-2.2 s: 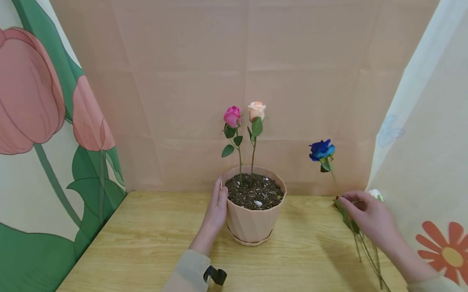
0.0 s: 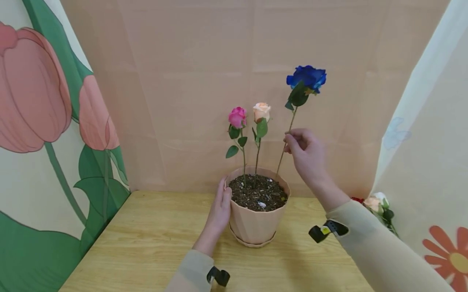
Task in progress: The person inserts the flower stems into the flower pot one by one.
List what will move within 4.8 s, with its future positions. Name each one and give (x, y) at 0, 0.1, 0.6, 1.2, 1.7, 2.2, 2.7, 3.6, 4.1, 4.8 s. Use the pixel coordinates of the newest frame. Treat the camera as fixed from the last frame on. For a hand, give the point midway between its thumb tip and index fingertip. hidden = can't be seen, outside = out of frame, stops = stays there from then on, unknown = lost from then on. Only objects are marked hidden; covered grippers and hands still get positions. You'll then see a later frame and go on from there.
blue rose: (296, 107) (292, 110) (281, 120) (274, 130) (276, 133) stops
right hand: (295, 135) (292, 137) (283, 144) (278, 153) (278, 157) (275, 160) (276, 162) (276, 161) (277, 159) (293, 166)

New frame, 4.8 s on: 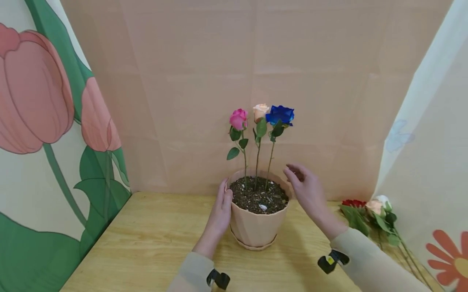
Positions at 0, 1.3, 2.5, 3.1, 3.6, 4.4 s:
right hand: (294, 168) (367, 201) (395, 235) (395, 243) (395, 246) (415, 251)

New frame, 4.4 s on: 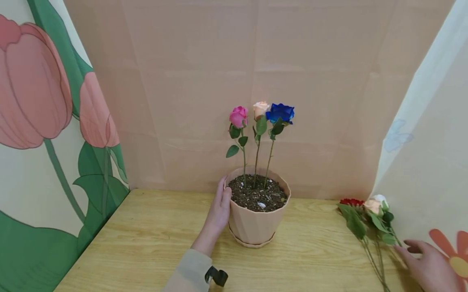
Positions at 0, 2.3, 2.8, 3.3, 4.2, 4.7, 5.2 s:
large peach rose: (386, 228) (388, 224) (384, 218) (376, 211) (353, 162) (333, 143) (313, 131)
right hand: (411, 250) (417, 251) (404, 242) (394, 228) (358, 186) (335, 161) (313, 146)

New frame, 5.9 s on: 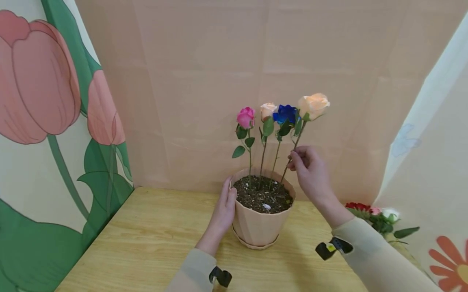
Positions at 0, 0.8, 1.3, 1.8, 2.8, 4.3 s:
large peach rose: (298, 138) (293, 147) (292, 150) (290, 151) (294, 153) (304, 153)
right hand: (301, 154) (296, 162) (294, 166) (292, 169) (295, 171) (312, 181)

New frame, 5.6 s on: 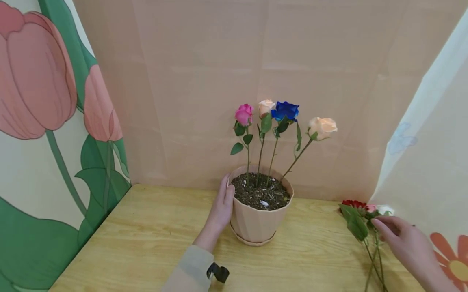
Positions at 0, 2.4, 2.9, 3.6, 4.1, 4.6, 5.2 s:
white rose: (382, 216) hidden hidden (376, 212) (376, 194) (366, 179) (341, 157)

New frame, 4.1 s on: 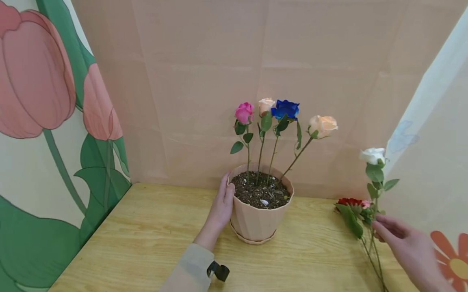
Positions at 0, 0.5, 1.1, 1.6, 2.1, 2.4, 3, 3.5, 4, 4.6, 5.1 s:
white rose: (377, 193) (367, 178) (344, 155) (304, 130) (271, 131) (266, 134) (264, 140) (262, 143) stops
right hand: (383, 219) (364, 203) (335, 188) (297, 162) (272, 157) (270, 159) (270, 164) (269, 167) (269, 170) (269, 169) (270, 165)

